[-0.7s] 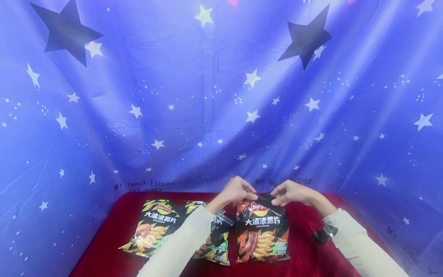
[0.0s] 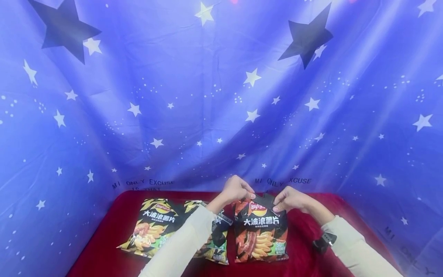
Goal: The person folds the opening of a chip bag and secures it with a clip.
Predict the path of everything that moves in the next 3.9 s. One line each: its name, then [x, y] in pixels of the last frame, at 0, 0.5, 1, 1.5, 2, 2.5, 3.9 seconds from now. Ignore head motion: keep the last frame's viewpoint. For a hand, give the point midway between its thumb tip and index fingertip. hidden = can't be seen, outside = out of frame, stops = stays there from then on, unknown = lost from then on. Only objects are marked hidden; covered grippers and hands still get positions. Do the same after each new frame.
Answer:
left hand: [260, 197] [262, 202] [257, 204] [255, 197] [238, 200] [236, 204] unknown
right hand: [279, 212] [283, 219] [282, 220] [276, 212] [273, 211] [271, 212] [270, 215]

